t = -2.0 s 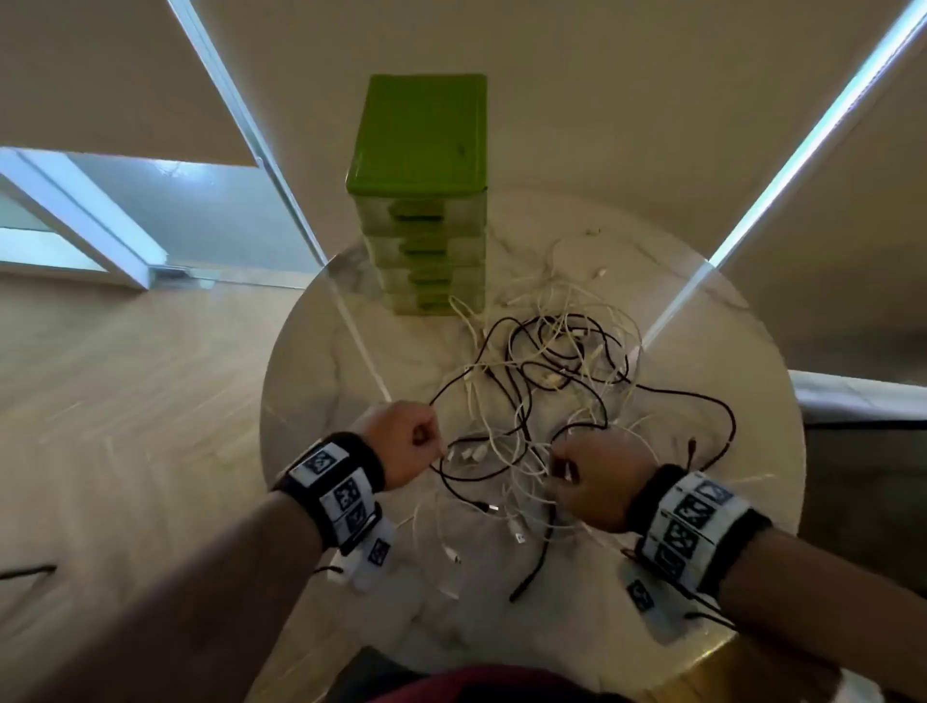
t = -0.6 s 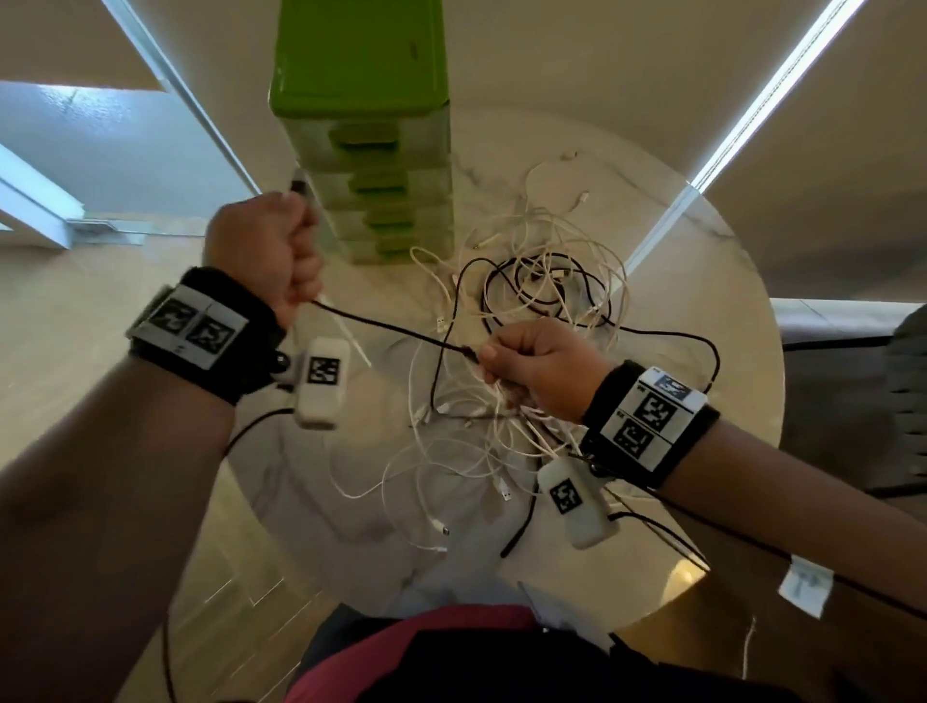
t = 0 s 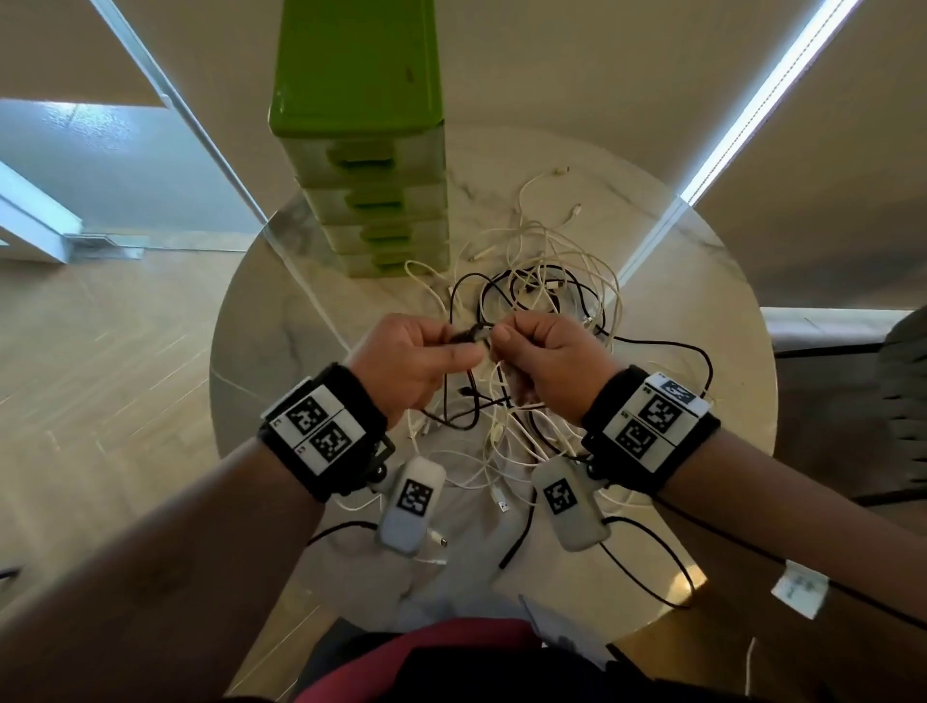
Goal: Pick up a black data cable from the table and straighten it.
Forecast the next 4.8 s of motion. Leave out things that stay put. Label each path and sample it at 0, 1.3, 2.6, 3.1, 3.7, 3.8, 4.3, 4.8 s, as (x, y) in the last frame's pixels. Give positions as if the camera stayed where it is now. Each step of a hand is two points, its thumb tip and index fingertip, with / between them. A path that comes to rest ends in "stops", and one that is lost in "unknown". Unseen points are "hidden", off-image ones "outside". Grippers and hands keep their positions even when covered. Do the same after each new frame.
black data cable: (466, 339) (491, 365) (735, 530) (680, 474) (488, 486) (476, 513) (462, 539) (514, 517)
black data cable: (637, 342) (637, 342) (637, 342) (637, 342) (637, 342) (637, 342) (605, 391) (520, 401)
left hand: (484, 353)/(477, 358) (496, 335)/(489, 362) (785, 415)/(749, 431) (670, 372)/(689, 397) (420, 354)/(439, 371) (414, 358)/(430, 379) (426, 380)/(436, 404) (510, 398)/(521, 390)
right hand: (493, 332)/(496, 360) (483, 373)/(497, 414) (783, 594)/(775, 590) (679, 472)/(685, 511) (517, 472)/(509, 502) (525, 496)/(508, 511) (502, 545)/(494, 542) (514, 402)/(519, 418)

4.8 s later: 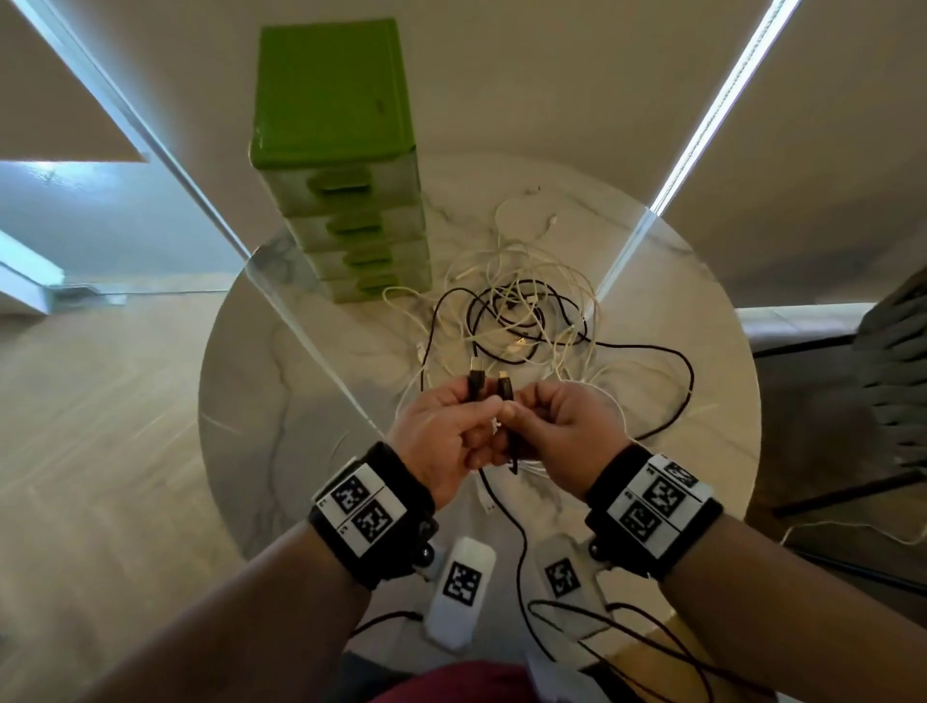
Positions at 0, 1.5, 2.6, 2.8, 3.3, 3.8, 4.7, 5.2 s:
black data cable: (510, 522) (470, 456) (481, 478) (473, 452) (483, 456) (467, 459) (469, 496) (452, 458)
black data cable: (510, 413) (467, 314) (453, 340) (469, 268) (481, 291) (468, 286) (428, 315) (427, 307)
left hand: (497, 404)/(508, 396) (463, 321)/(453, 346) (430, 289)/(433, 306) (475, 325)/(477, 340) (478, 338)/(475, 357) (478, 336)/(478, 360) (338, 289)/(366, 313) (456, 323)/(446, 330)
right hand: (502, 408)/(507, 423) (494, 349)/(495, 369) (492, 368)/(493, 386) (470, 363)/(471, 377) (479, 376)/(482, 393) (479, 394)/(480, 401) (499, 427)/(508, 434) (486, 349)/(478, 372)

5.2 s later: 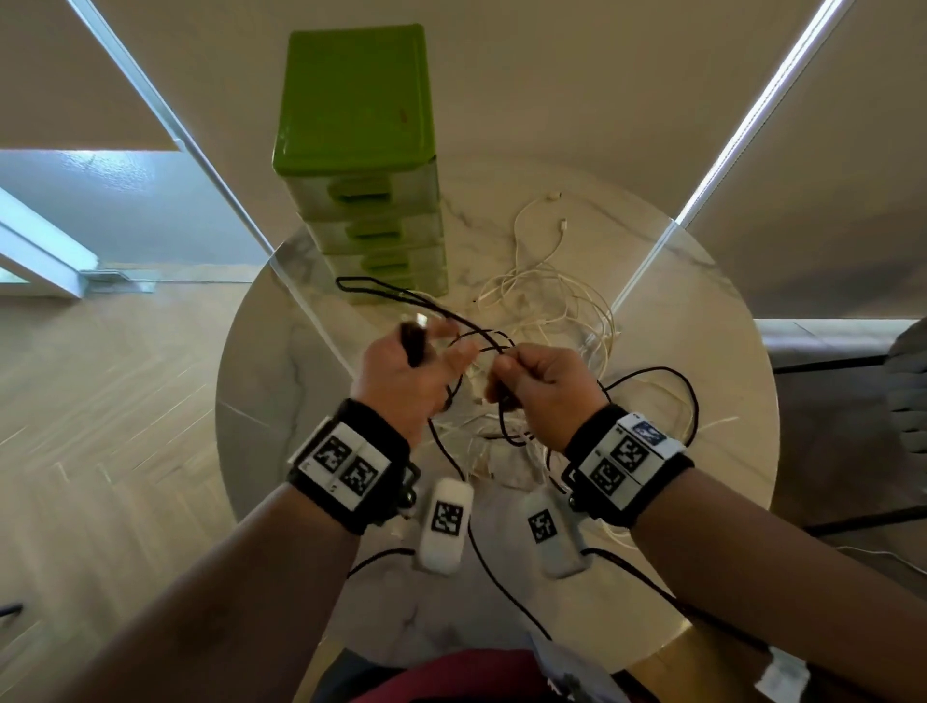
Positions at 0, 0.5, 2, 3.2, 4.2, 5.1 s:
black data cable: (458, 470) (477, 475) (501, 513) (500, 517) (509, 547) (528, 611)
black data cable: (442, 312) (421, 281) (451, 328) (430, 284) (455, 173) (472, 281)
left hand: (468, 335)/(458, 341) (471, 335)/(468, 357) (432, 288)/(447, 312) (473, 308)/(477, 333) (507, 336)/(505, 348) (550, 350)/(542, 354)
right hand: (497, 361)/(488, 384) (488, 383)/(480, 406) (504, 406)/(496, 418) (503, 400)/(496, 415) (513, 373)/(508, 395) (524, 451)/(526, 465)

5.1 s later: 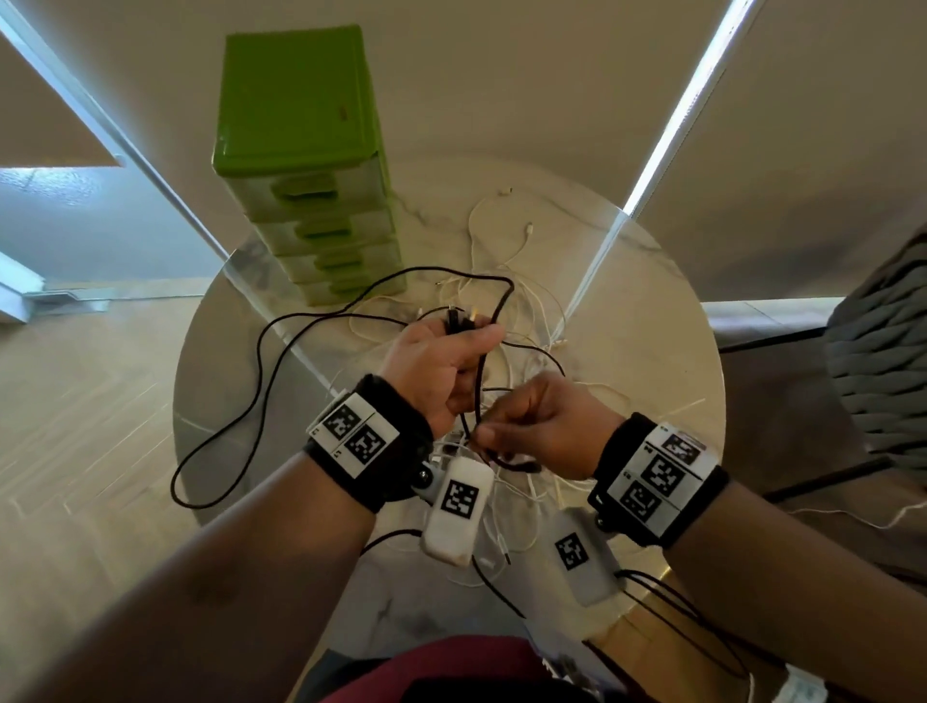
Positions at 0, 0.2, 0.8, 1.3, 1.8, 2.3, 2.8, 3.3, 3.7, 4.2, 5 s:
black data cable: (485, 580) (533, 584) (680, 610) (697, 513) (684, 507) (685, 515) (696, 512) (704, 480) (708, 485) (691, 469) (731, 467)
black data cable: (413, 270) (451, 262) (634, 345) (664, 377) (620, 388) (641, 296) (639, 392) (654, 353) (669, 340) (697, 433) (759, 514)
left hand: (494, 332)/(486, 335) (545, 341)/(546, 355) (712, 356)/(732, 378) (742, 408)/(759, 428) (708, 408)/(723, 427) (705, 409)/(714, 424) (725, 405)/(735, 417) (686, 359)/(701, 380) (708, 371)/(728, 388) (673, 359)/(699, 373) (726, 342)/(697, 387)
right hand: (475, 430)/(477, 443) (525, 439)/(530, 456) (742, 425)/(740, 453) (753, 482)/(743, 474) (711, 448)/(696, 435) (708, 435)/(682, 441) (721, 449)/(703, 462) (726, 431)/(733, 457) (714, 430)/(715, 451) (706, 479)/(709, 498) (731, 465)/(697, 403)

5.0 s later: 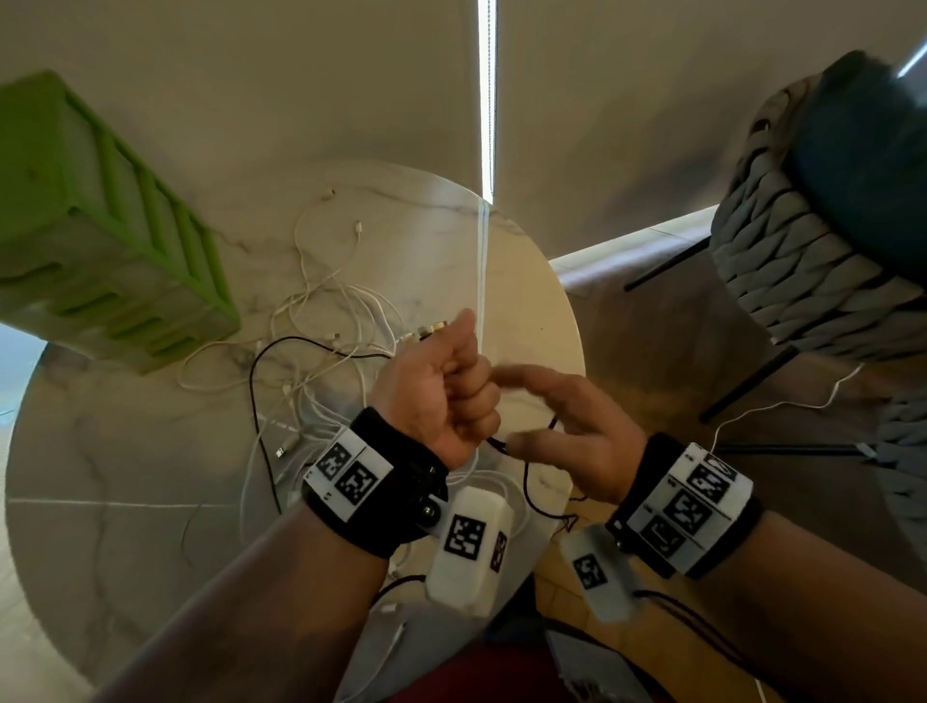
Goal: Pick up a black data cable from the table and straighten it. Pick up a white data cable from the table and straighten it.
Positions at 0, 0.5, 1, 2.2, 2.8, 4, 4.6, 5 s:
black data cable: (495, 444) (386, 406) (293, 562) (217, 616) (217, 526) (227, 544) (193, 501) (187, 581)
black data cable: (527, 486) (392, 410) (345, 581) (243, 612) (262, 592) (280, 527) (267, 581) (221, 569)
white data cable: hidden hidden (357, 507) (359, 513) (242, 384) (228, 412) (252, 382) (233, 380)
left hand: (464, 313)/(443, 369) (314, 314)/(340, 331) (234, 410)/(234, 433) (72, 382)/(80, 454) (216, 401)/(212, 393) (65, 323)/(73, 354) (227, 386)/(199, 401) (114, 359)/(107, 382)
right hand: (503, 439)/(483, 377) (402, 403)/(408, 442) (359, 582)/(368, 589) (360, 566)/(406, 566) (208, 395)/(219, 410) (266, 420)/(273, 450) (265, 410)/(247, 411) (302, 385)/(288, 369)

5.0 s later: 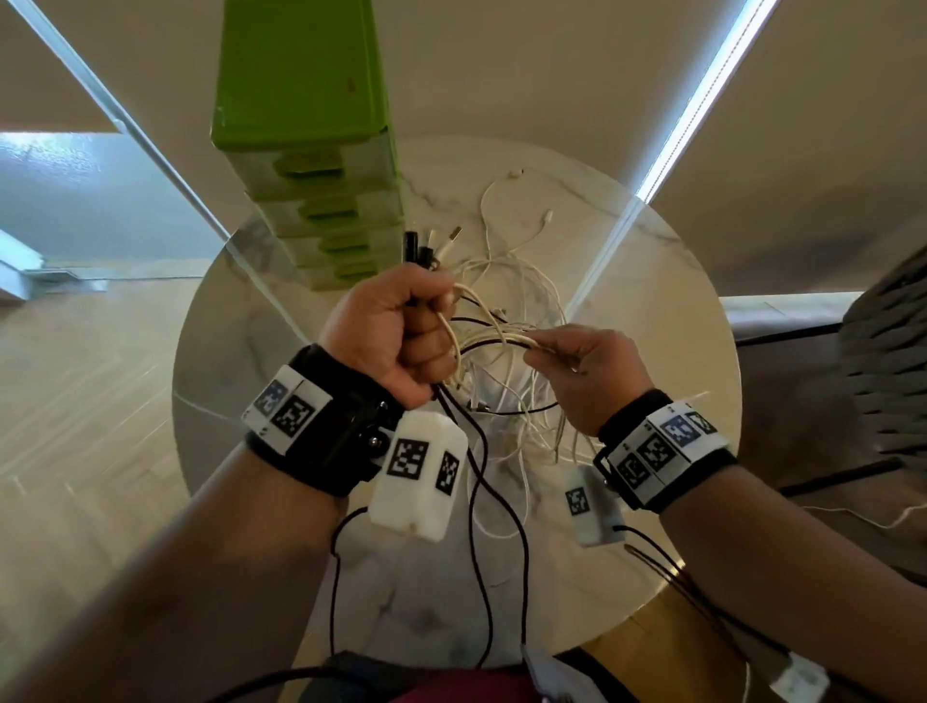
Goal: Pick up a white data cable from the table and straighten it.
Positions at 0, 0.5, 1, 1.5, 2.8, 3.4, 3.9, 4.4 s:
black data cable: (472, 507) (465, 524) (467, 525) (454, 510) (457, 437) (444, 411) (426, 406) (419, 423)
black data cable: (507, 507) (506, 530) (505, 524) (470, 516) (532, 503) (503, 507) (489, 514) (500, 514)
white data cable: (485, 330) (471, 347) (463, 341) (441, 339) (491, 320) (471, 321) (451, 334) (447, 309)
thin black cable: (492, 325) (492, 325) (492, 325) (472, 276) (436, 278) (487, 296) (479, 303) (514, 272)
left hand: (452, 283)/(439, 302) (445, 328)/(432, 344) (444, 333)/(424, 344) (402, 323)/(382, 342) (512, 344)/(498, 354) (454, 288)/(454, 310) (415, 285)/(419, 304) (416, 303)/(418, 326)
right hand: (526, 354)/(516, 334) (497, 365)/(494, 363) (484, 356)/(488, 367) (501, 316)/(489, 329) (492, 289)/(481, 302) (494, 346)/(497, 351) (486, 340)/(487, 336) (507, 303)/(499, 306)

